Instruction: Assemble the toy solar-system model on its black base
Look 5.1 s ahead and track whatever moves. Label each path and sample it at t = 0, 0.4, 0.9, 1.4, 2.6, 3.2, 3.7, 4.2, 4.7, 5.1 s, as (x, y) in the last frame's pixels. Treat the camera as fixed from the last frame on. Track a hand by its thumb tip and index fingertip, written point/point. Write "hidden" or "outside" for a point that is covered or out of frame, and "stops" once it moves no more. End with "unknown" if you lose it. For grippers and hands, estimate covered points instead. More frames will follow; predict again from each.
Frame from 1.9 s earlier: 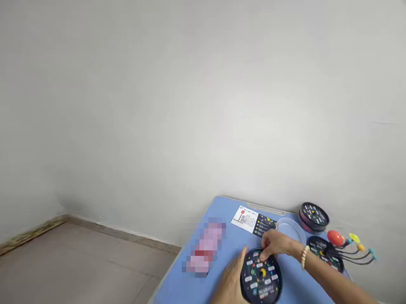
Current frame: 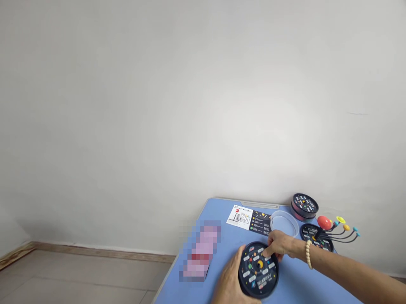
black round base disc with planet labels: (258, 270) (258, 265) (254, 248) (254, 252) (285, 260) (332, 278) (336, 279) (337, 276) stops
clear tub of planet parts: hidden (258, 283) (247, 257) (250, 265) (244, 261) (254, 258) (257, 259) (258, 259) (256, 261) (258, 257)
left hand: (255, 303)/(248, 243) (257, 297)/(247, 240) (232, 242)/(250, 235) (240, 245)/(258, 236) (227, 247)/(231, 241) (240, 250)/(237, 241) (241, 251)/(243, 241) (243, 251)/(244, 242) (243, 253)/(243, 243) (246, 246)/(246, 241)
right hand: (264, 257)/(270, 251) (261, 288)/(253, 233) (257, 282)/(249, 226) (248, 281)/(248, 229) (292, 248)/(287, 247) (335, 267)/(329, 261) (341, 265)/(336, 259) (283, 255)/(278, 256) (262, 244)/(256, 240) (271, 245)/(266, 239)

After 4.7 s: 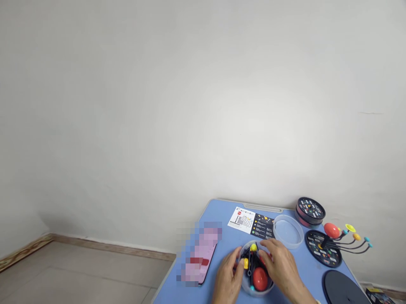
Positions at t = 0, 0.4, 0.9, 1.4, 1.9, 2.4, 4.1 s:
empty clear plastic tub: (288, 231) (288, 231) (288, 230) (283, 229) (308, 203) (310, 206) (312, 208)
left hand: (243, 259)/(244, 248) (246, 252)/(247, 247) (248, 249)/(248, 242) (244, 251)/(246, 245) stops
right hand: (263, 251)/(257, 246) (273, 252)/(268, 245) (290, 245)/(288, 235) (289, 242)/(286, 246) (315, 207)/(314, 214) (318, 211)/(318, 211) (362, 277)/(354, 275)

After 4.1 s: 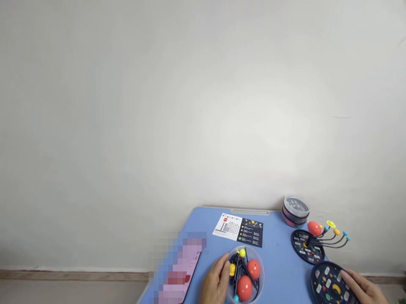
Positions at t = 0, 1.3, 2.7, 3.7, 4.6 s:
black round base disc with planet labels: (332, 284) (297, 201) stops
left hand: (228, 262)/(232, 255) (225, 264)/(230, 259) (228, 265)/(232, 256) (225, 246)/(233, 233) (230, 272)/(231, 262)
right hand: (342, 271)/(335, 269) (303, 193)/(305, 195) (254, 266)/(249, 270) (263, 250)/(253, 242) (258, 260)/(251, 252)

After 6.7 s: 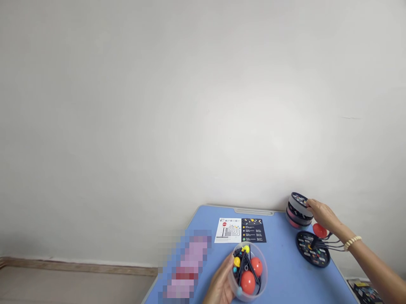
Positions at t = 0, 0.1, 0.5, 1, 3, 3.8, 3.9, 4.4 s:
black round base disc with planet labels: (301, 200) (302, 199) (301, 201) (284, 207) (212, 213) stops
empty clear plastic tub: (300, 207) (301, 206) (300, 207) (283, 215) (239, 210) (282, 234) stops
left hand: (234, 256)/(241, 248) (234, 256)/(241, 247) (236, 259)/(239, 250) (246, 234)/(244, 229) (223, 208)/(233, 204) (238, 257)/(238, 249) (239, 262)/(240, 257) (244, 254)/(243, 258)
right hand: (311, 207)/(307, 210) (311, 207)/(306, 209) (310, 207)/(306, 210) (296, 217)/(289, 222) (247, 196)/(244, 196) (291, 235)/(291, 231) (291, 236)/(290, 232) (291, 248)/(291, 236)

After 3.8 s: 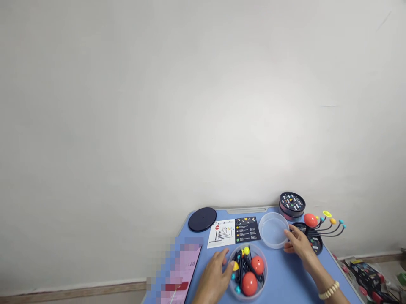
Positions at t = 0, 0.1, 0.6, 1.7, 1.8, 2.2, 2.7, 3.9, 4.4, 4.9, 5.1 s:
clear tub of planet parts: (248, 272) (248, 272) (245, 267) (266, 244) (267, 242) (270, 253) (266, 249) hidden hidden (274, 229) (275, 230)
empty clear plastic tub: (274, 230) (274, 231) (274, 231) (283, 227) (285, 227) (279, 216) (287, 197) (292, 200) stops
left hand: (231, 260)/(231, 251) (232, 265)/(234, 259) (236, 257)/(236, 261) (253, 239)/(257, 238) (254, 238)/(258, 237) (257, 245)/(260, 243) (253, 242)/(257, 241) unknown
right hand: (284, 229)/(284, 225) (284, 231)/(283, 226) (284, 242)/(284, 230) (292, 244)/(292, 241) (294, 245)/(293, 241) (286, 230)/(287, 228) (292, 203)/(293, 202) (302, 205)/(302, 205) stops

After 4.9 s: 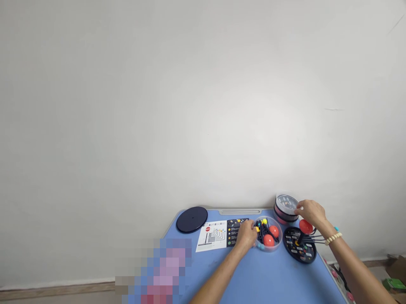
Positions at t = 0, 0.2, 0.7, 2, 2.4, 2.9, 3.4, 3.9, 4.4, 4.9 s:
empty clear plastic tub: (287, 204) (287, 204) (288, 204) (307, 204) (307, 203) (305, 203) (306, 204) (307, 204) (309, 203) (302, 201)
left hand: (262, 230)/(259, 226) (261, 228)/(258, 225) (253, 227)/(255, 224) unknown
right hand: (297, 210)/(297, 209) (297, 210)/(297, 209) (298, 206)/(297, 206) (316, 210)/(318, 212) (316, 210)/(317, 211) (315, 210)/(316, 211) (316, 211)/(317, 212) (317, 211)/(318, 212) (317, 210)/(318, 211) (311, 209)/(312, 210)

